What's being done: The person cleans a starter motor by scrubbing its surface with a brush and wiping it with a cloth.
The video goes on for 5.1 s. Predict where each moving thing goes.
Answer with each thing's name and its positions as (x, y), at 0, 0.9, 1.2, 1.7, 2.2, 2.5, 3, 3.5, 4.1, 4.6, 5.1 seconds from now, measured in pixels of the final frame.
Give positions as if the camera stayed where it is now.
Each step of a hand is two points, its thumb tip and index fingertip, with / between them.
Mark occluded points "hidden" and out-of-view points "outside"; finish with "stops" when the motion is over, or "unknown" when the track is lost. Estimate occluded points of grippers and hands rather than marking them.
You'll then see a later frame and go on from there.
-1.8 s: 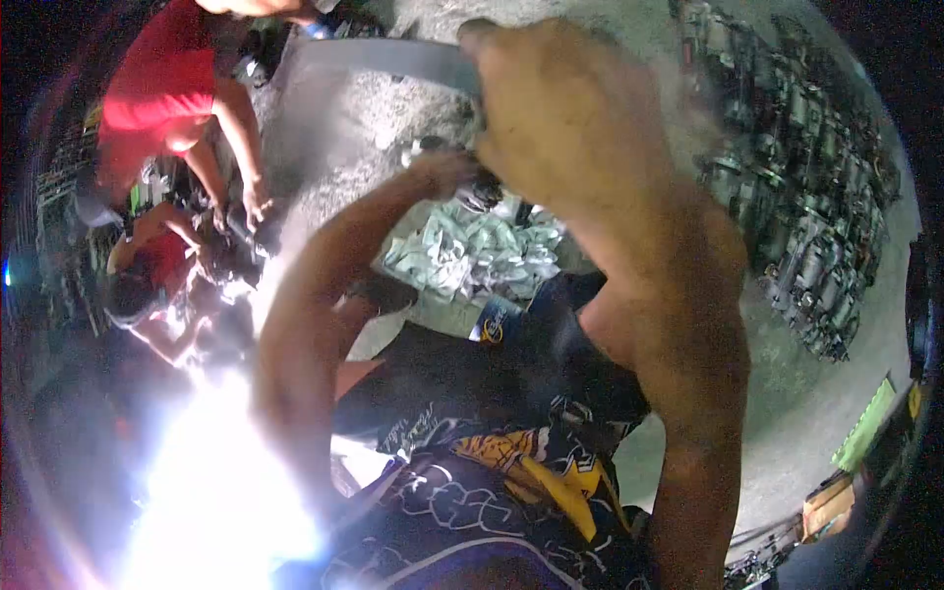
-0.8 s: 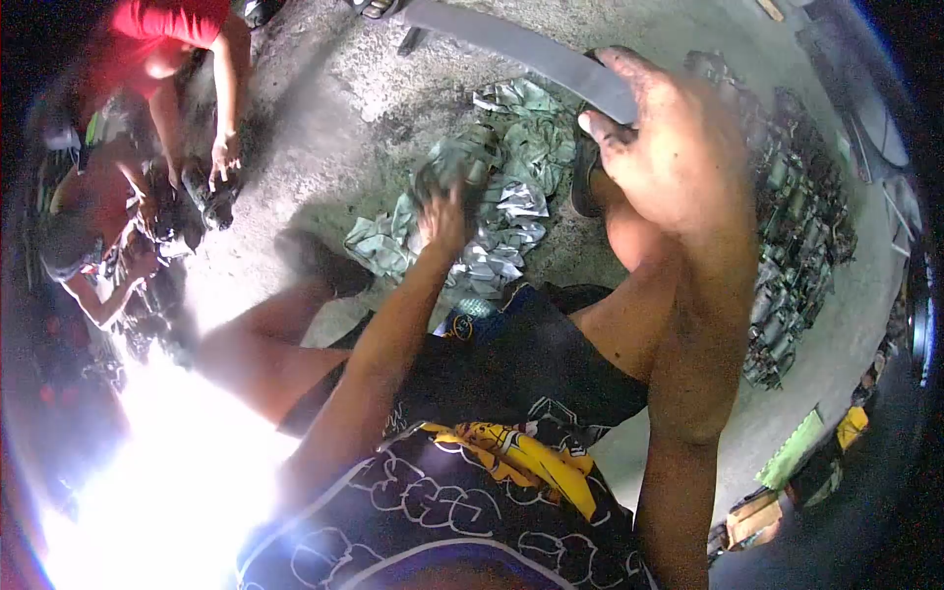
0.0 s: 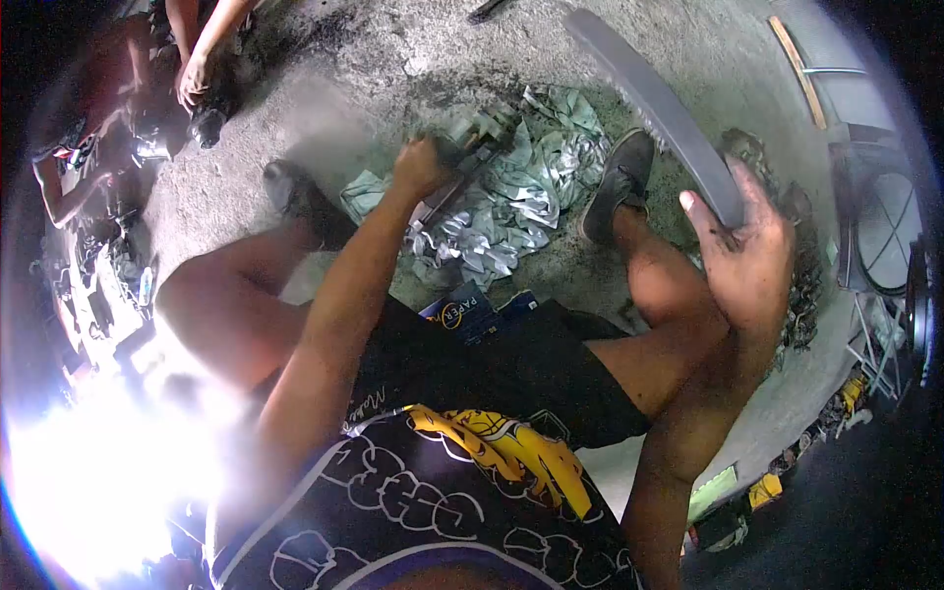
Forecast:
gray wire brush: (671, 115) (603, 135) (522, 181) (466, 177) (450, 147) (481, 143) (458, 177) (483, 173) (481, 180) (479, 182) (471, 183)
metal starter motor: (454, 162) (416, 197) (403, 187) (400, 181) (398, 183) (398, 183) (397, 187) (409, 198) stops
left hand: (457, 177)/(433, 141) (406, 227)/(401, 183) (394, 210)/(387, 168) (390, 205)/(384, 166) (393, 200)/(380, 168) (391, 201)/(377, 169) (391, 206)/(381, 173) (407, 226)/(393, 190) (410, 226)/(398, 203) (411, 237)/(403, 217) (417, 232)/(403, 196)
right hand: (691, 196)/(715, 157) (639, 210)/(656, 177) (543, 226)/(553, 229) (473, 199)/(488, 210) (456, 168)/(484, 179) (478, 171)/(502, 194) (463, 178)/(487, 197) (489, 191)/(513, 203) (488, 200)/(503, 218) (486, 204)/(504, 190) (485, 197)/(492, 191)

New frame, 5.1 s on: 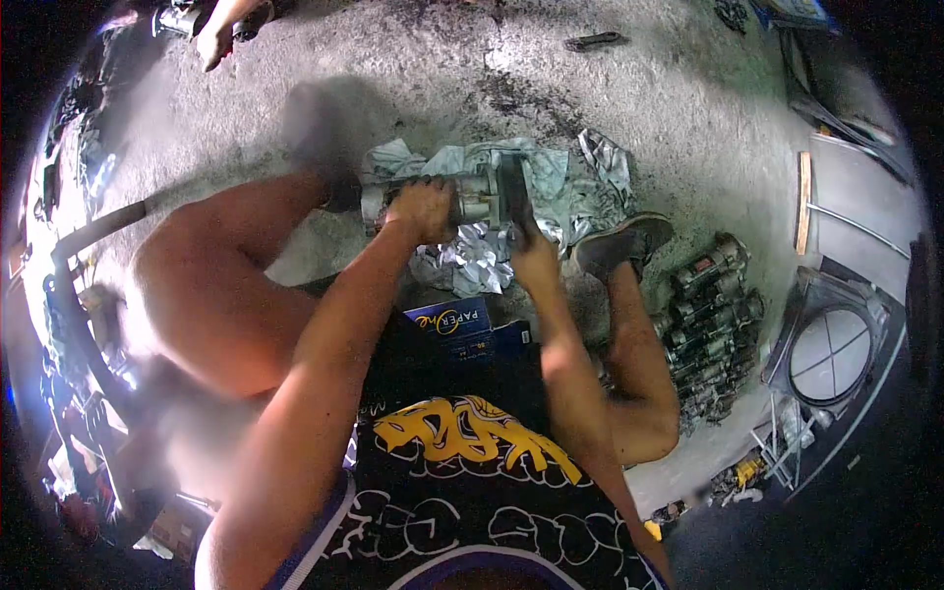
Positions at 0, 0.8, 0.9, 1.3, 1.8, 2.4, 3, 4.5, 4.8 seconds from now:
gray wire brush: (519, 206) (546, 167) (490, 181) (538, 183) (506, 167) (520, 205) (540, 199) (518, 186) (515, 209)
right hand: (531, 227)/(534, 221) (544, 194)/(549, 181) (515, 204)/(517, 187) (530, 197)/(540, 181) (512, 197)/(521, 194) (517, 231)/(527, 221) (531, 222)/(540, 226) (514, 199)/(518, 222) (515, 215)/(511, 234)

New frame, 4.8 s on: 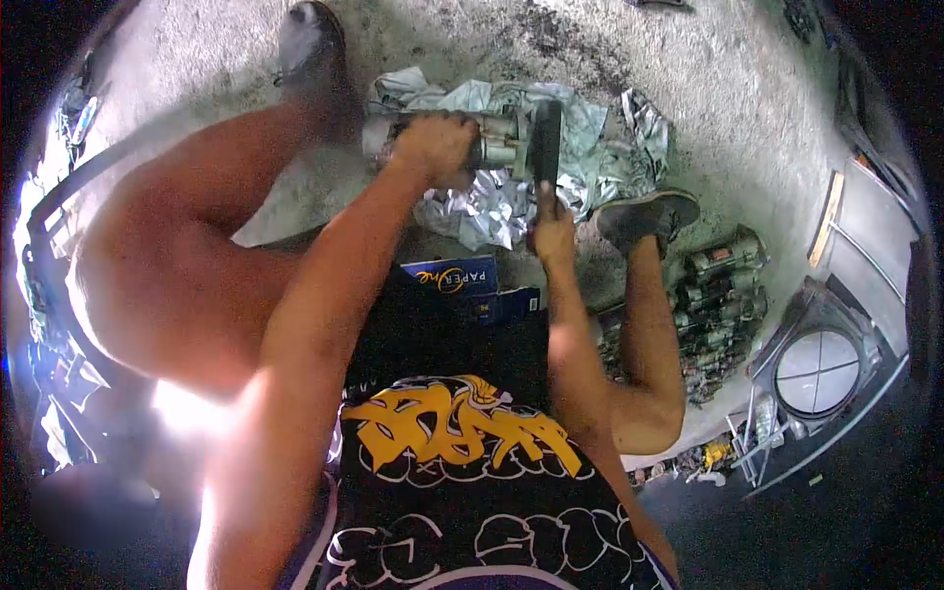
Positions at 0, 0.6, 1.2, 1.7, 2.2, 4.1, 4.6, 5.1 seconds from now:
gray wire brush: (546, 165) (548, 151) (551, 113) (555, 135) (550, 117) (561, 103) (598, 97) (617, 133)
metal starter motor: (460, 143) (470, 123) (465, 117) (467, 113) (466, 108) (469, 104) (473, 111) (473, 121)
left hand: (458, 170)/(463, 128) (458, 136)/(450, 101) (451, 123)/(449, 88) (447, 115)/(448, 80) (445, 103)/(446, 77) (449, 95)/(448, 70) (446, 110)/(448, 74) (454, 126)/(455, 91)
right hand: (547, 174)/(536, 192) (544, 174)/(534, 187) (533, 161)/(536, 160) (537, 172)/(544, 175) (537, 156)/(544, 158) (546, 145)/(544, 152) (594, 120)/(578, 140) (523, 190)/(560, 187)

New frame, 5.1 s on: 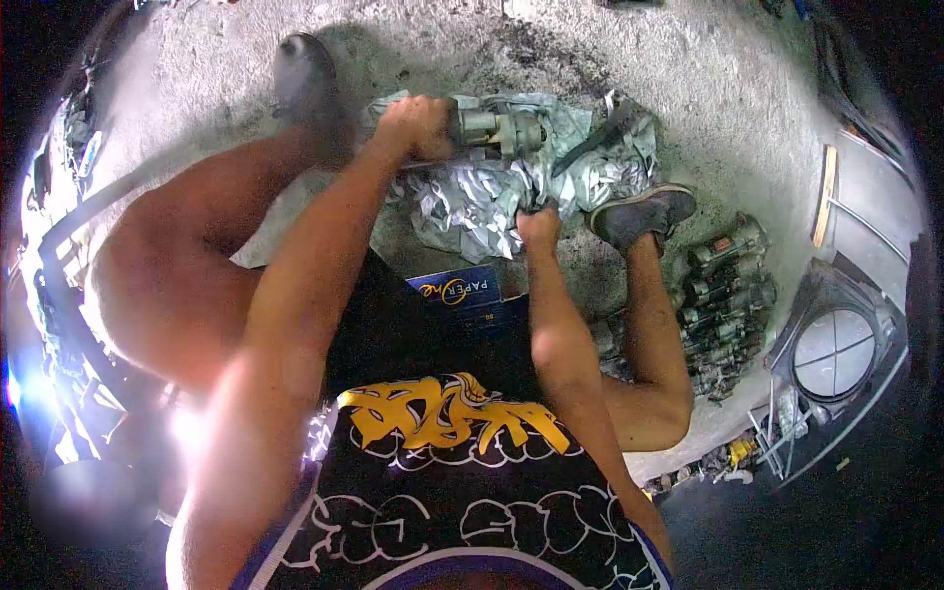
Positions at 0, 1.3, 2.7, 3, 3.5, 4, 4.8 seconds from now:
crumpled pale cloth: (519, 186) (514, 179) (519, 166) (524, 170) (515, 166) (523, 157) (511, 165)
left hand: (443, 142)/(441, 109) (447, 169)/(453, 125) (449, 166)/(452, 126) (451, 172)/(454, 130) (448, 167)/(447, 128) stops
right hand: (517, 199)/(553, 193) (540, 132)/(543, 122) (519, 127)/(532, 119) (517, 110)/(524, 100) (518, 116)/(532, 103) (564, 114)/(564, 120) (522, 141)/(519, 126)

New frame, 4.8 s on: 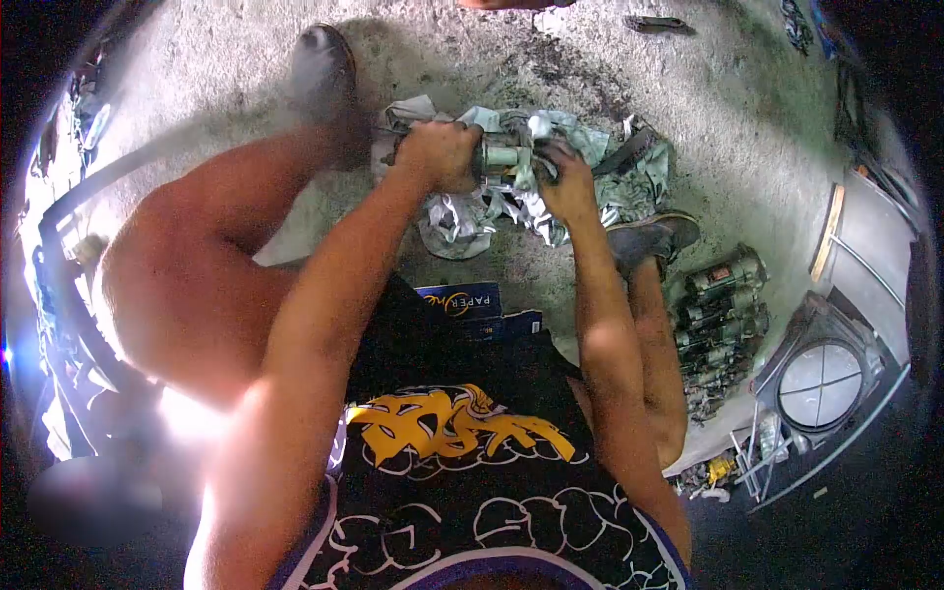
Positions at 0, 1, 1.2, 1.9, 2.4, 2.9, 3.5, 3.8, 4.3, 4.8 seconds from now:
metal starter motor: (472, 158) (472, 163) (471, 161) (471, 158) (469, 140) (467, 131) (454, 128) (457, 125) (468, 147) (474, 142)
crumpled pale cloth: (528, 192) (533, 190) (536, 184) (533, 177) (509, 200) (508, 201) (513, 206) (520, 199) (532, 198) (555, 201)
left hand: (462, 177)/(464, 140) (468, 192)/(474, 144) (467, 188)/(473, 141) (466, 181)/(472, 138) (463, 133)/(458, 101) (453, 126)/(459, 94) (462, 107)/(446, 85) (463, 109)/(447, 79) (470, 133)/(450, 94) (469, 127)/(446, 89)
right hand: (539, 163)/(538, 148) (532, 137)/(537, 132) (536, 124)/(537, 132) (570, 148)/(579, 168) (502, 259)/(517, 232) (481, 260)/(506, 238) (502, 232)/(521, 219) (475, 239)/(499, 226) (468, 236)/(494, 218) (465, 238)/(482, 218)

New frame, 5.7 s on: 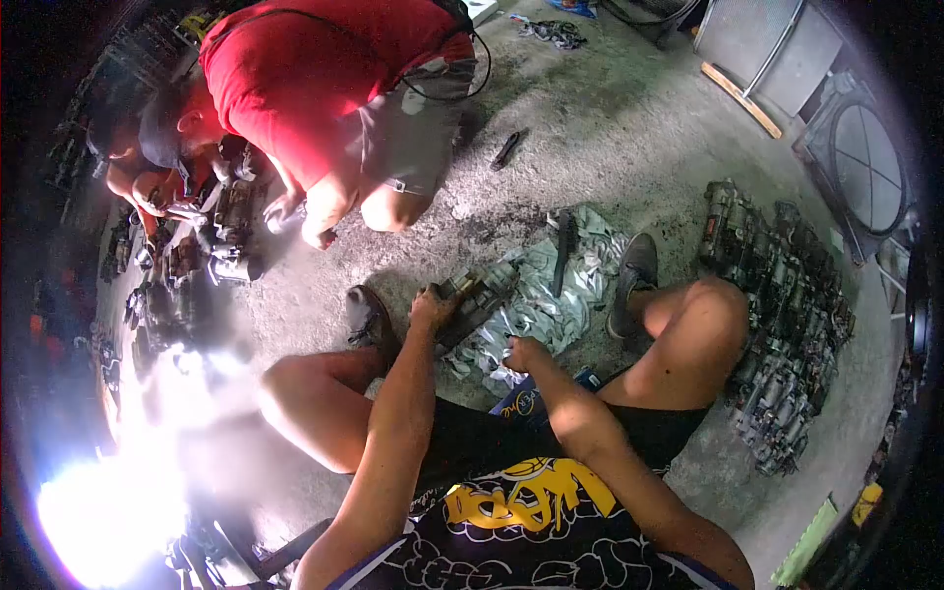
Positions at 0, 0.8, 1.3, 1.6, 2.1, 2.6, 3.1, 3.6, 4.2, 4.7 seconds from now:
left hand: (459, 295)/(437, 286) (460, 297)/(439, 286) (462, 301)/(438, 287) (457, 311)/(437, 292) (458, 309)/(442, 292) (467, 313)/(448, 294) stops
right hand: (503, 365)/(512, 350) (503, 362)/(510, 347) (499, 364)/(510, 347) (516, 330)/(529, 326) (488, 293)/(513, 304) (493, 292)/(512, 312) (510, 316)/(512, 321) (491, 296)/(505, 311) (515, 323)/(517, 327) (513, 314)/(509, 325)

